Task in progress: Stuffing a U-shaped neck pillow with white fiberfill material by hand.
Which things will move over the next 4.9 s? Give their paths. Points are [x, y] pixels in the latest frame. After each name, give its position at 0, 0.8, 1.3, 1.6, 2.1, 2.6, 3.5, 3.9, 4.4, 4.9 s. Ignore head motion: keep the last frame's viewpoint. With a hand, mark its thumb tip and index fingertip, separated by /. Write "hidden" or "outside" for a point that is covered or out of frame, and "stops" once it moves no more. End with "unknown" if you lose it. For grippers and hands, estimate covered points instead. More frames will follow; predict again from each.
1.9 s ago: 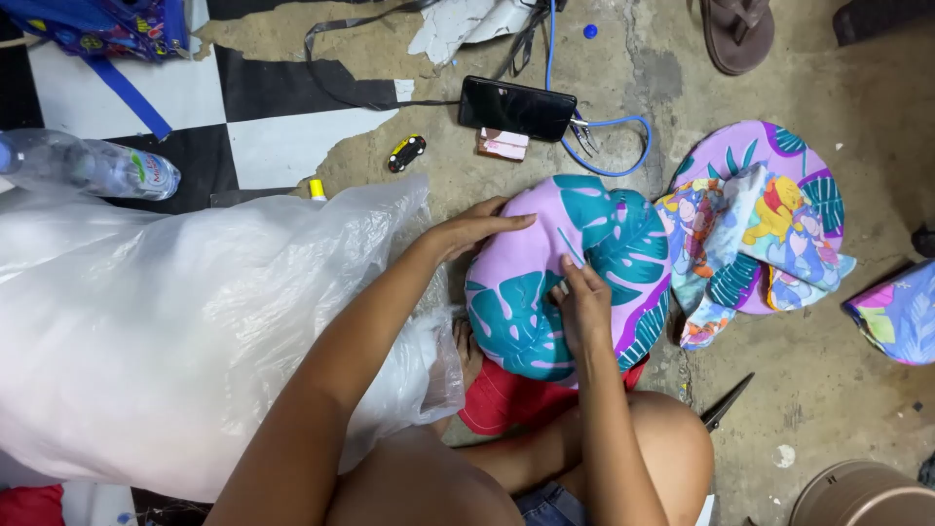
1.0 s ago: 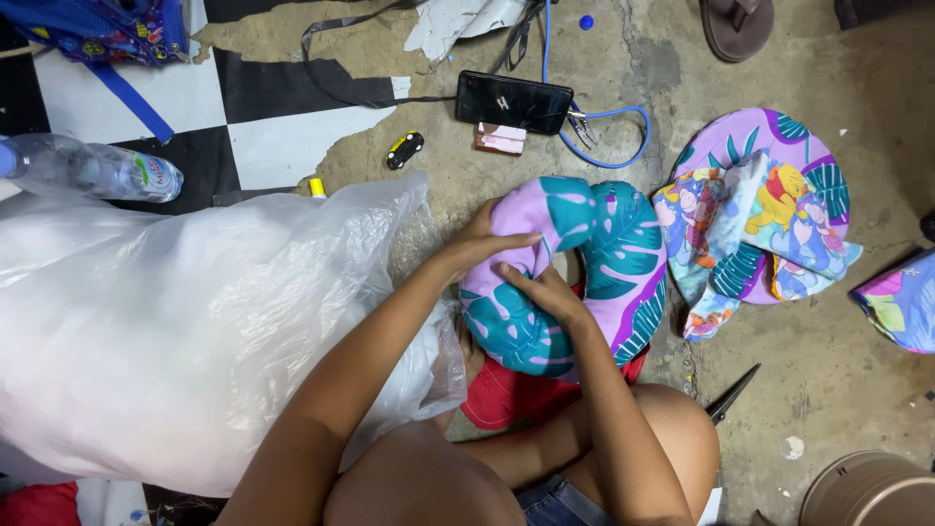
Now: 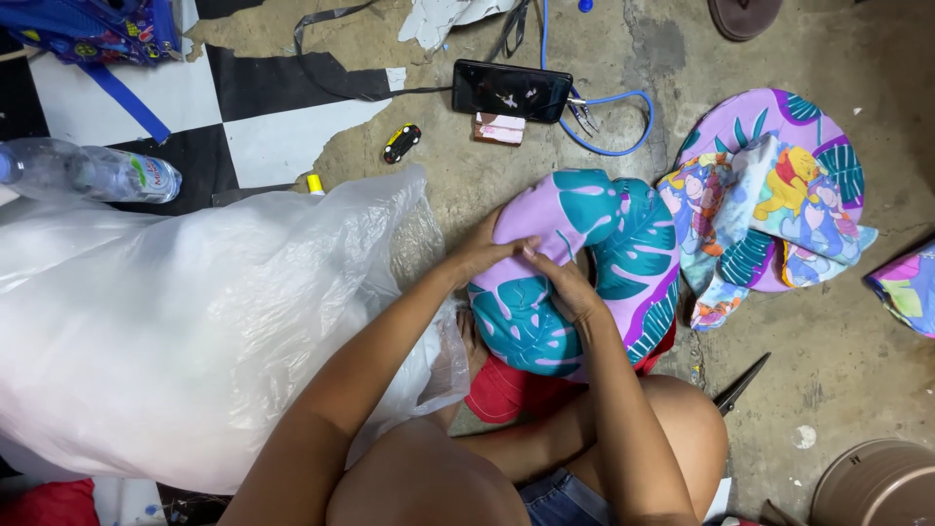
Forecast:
left hand: [546, 242]/[522, 199] [546, 232]/[515, 199] [568, 266]/[573, 213] [560, 285]/[573, 238] [559, 286]/[556, 254] [542, 219]/[550, 186] [563, 233]/[542, 167] [561, 196]/[540, 184] unknown
right hand: [517, 250]/[525, 233] [548, 221]/[550, 228] [561, 218]/[554, 223] [570, 247]/[566, 245] [521, 211]/[540, 174] [572, 243]/[567, 246] [589, 214]/[550, 204] [583, 245]/[572, 238] [499, 294]/[484, 288] [413, 342]/[414, 301]

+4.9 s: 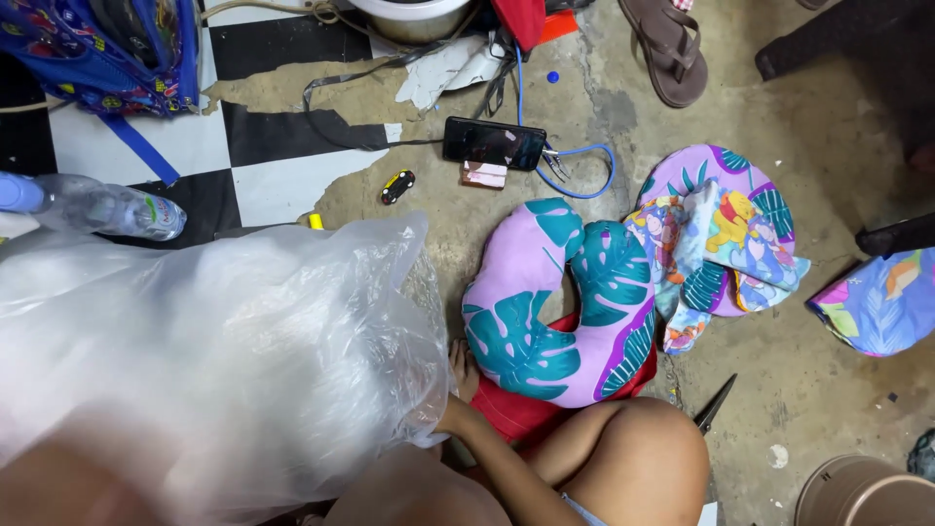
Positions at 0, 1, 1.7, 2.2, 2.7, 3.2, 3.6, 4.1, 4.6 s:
large wad of white fiberfill: hidden [469, 374] [462, 354] [597, 312] [590, 309] [556, 305] [555, 307] [550, 310] [557, 316]
left hand: [237, 408]/[252, 388] [446, 417]/[427, 338] [435, 401]/[428, 385] [452, 427]/[434, 355] [550, 297]/[553, 287] [535, 291]/[544, 284] [533, 289]/[542, 285] [552, 298]/[540, 293] [561, 323]/[551, 303]
right hand: [411, 366]/[411, 329] [493, 367]/[492, 358] [472, 384]/[477, 329] [604, 313]/[615, 301] [583, 317]/[607, 298] [548, 316]/[541, 293] [548, 301]/[547, 291] [550, 314]/[546, 300] [551, 293]/[559, 301]

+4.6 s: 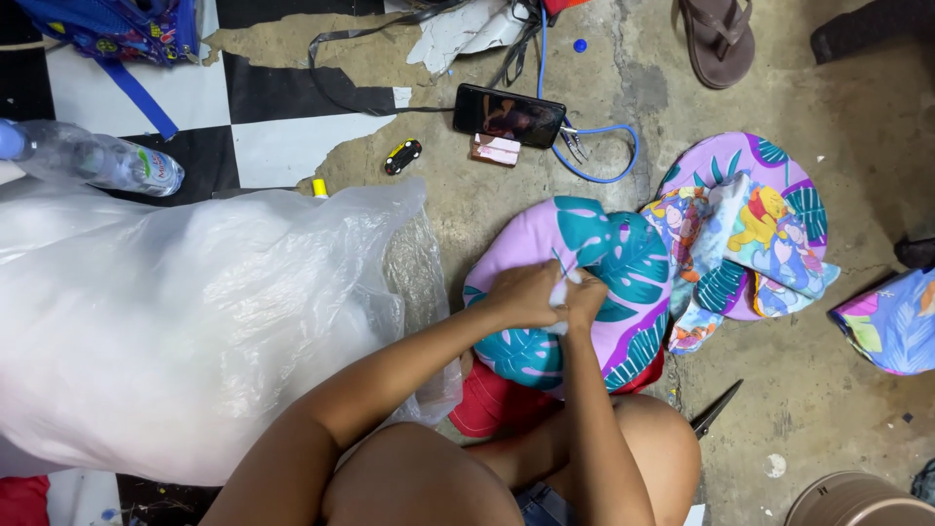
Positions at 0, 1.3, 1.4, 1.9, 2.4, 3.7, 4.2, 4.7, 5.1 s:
large wad of white fiberfill: [561, 297] [586, 272] [587, 273] hidden hidden hidden hidden hidden hidden
left hand: [562, 305]/[554, 284] [541, 276]/[550, 251] [539, 254]/[541, 216] [550, 257]/[557, 219] [536, 261]/[535, 218] [521, 253]/[502, 221] [532, 253]/[505, 216] [536, 273]/[515, 213] [513, 243]/[497, 224]
right hand: [557, 273]/[565, 282] [576, 270]/[587, 268] [572, 278]/[588, 275] [549, 240]/[532, 257] [553, 272]/[573, 272] [529, 263]/[523, 266] [519, 258]/[518, 265] [507, 265]/[509, 273] [538, 261]/[533, 262]

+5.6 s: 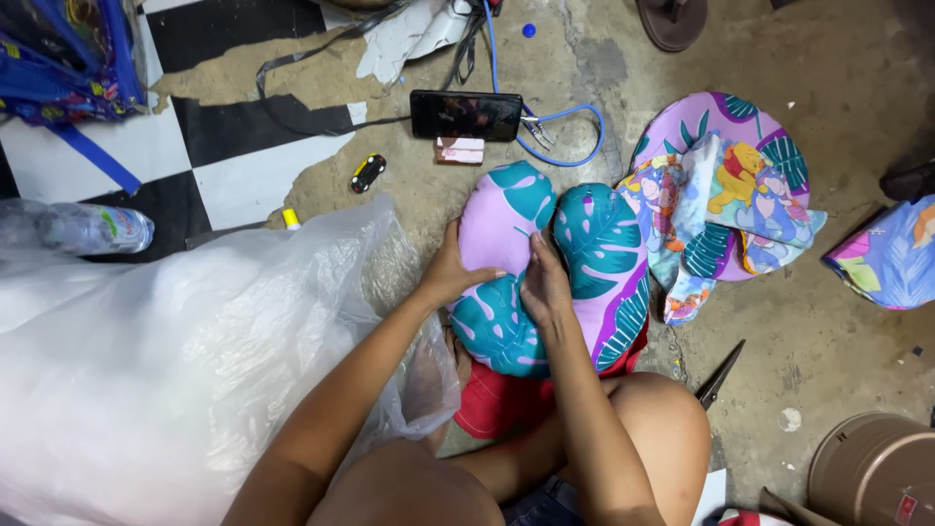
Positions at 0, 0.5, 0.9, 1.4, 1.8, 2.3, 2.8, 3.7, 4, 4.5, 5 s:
left hand: [505, 273]/[463, 216] [520, 270]/[531, 226] [515, 288]/[530, 243] [528, 244]/[535, 202] [527, 254]/[541, 213] [516, 257]/[521, 213] [533, 254]/[543, 217] [514, 268]/[522, 234] [515, 308]/[521, 266] [524, 333]/[518, 280] [526, 291]/[527, 246]
right hand: [527, 228]/[524, 219] [543, 228]/[526, 225] [564, 222]/[552, 220] [554, 222]/[529, 222] [560, 238]/[552, 229] [523, 255]/[526, 254] [542, 248]/[525, 265] [504, 251]/[503, 284] [524, 272]/[529, 285] [533, 260]/[533, 274] [541, 241]/[529, 243]

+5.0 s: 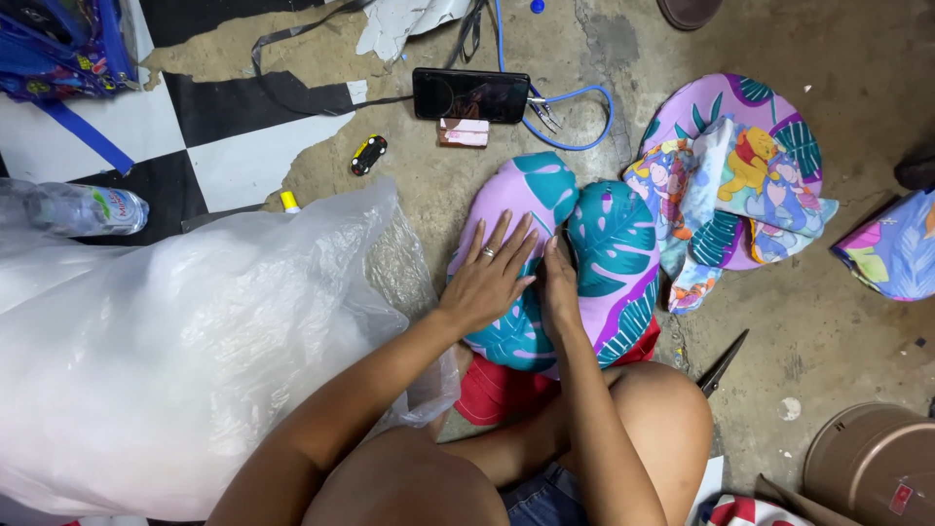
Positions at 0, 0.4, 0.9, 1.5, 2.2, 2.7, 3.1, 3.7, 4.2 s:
lilac and teal leaf-print neck pillow: [555, 267] [553, 265] [567, 269] [564, 270] [573, 279] [573, 279] [573, 279] [582, 286] [587, 280]
small tuft of white fiberfill: hidden hidden hidden hidden hidden [401, 347] [603, 318] [611, 301] [562, 258]
left hand: [537, 277]/[539, 230] [545, 292]/[538, 253] [544, 297]/[555, 257] [534, 301]/[538, 262] [399, 368]/[379, 309] [359, 369]/[374, 315] [356, 372]/[357, 316] [553, 292]/[553, 274] [561, 259]/[560, 257]
right hand: [553, 226]/[540, 227] [535, 219]/[526, 228] [579, 231]/[570, 235] [562, 270]/[578, 258] [346, 328]/[343, 305] [412, 351]/[407, 329] [623, 327]/[626, 309] [624, 325]/[625, 301] [546, 273]/[550, 258]

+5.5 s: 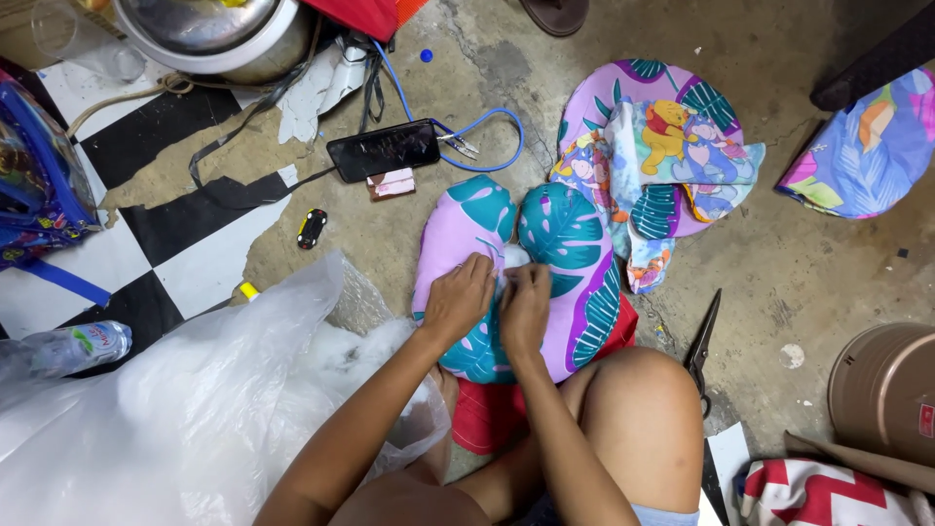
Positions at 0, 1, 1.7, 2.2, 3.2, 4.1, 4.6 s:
left hand: [493, 273]/[488, 274] [442, 266]/[423, 229] [445, 270]/[430, 260] [464, 278]/[418, 235] [469, 283]/[439, 241] [476, 290]/[489, 252] [486, 298]/[495, 265]
right hand: [511, 280]/[510, 271] [479, 267]/[494, 271] [493, 273]/[506, 269] [476, 261]/[467, 276] [458, 251]/[450, 262] [478, 260]/[480, 267] [505, 263]/[505, 262]

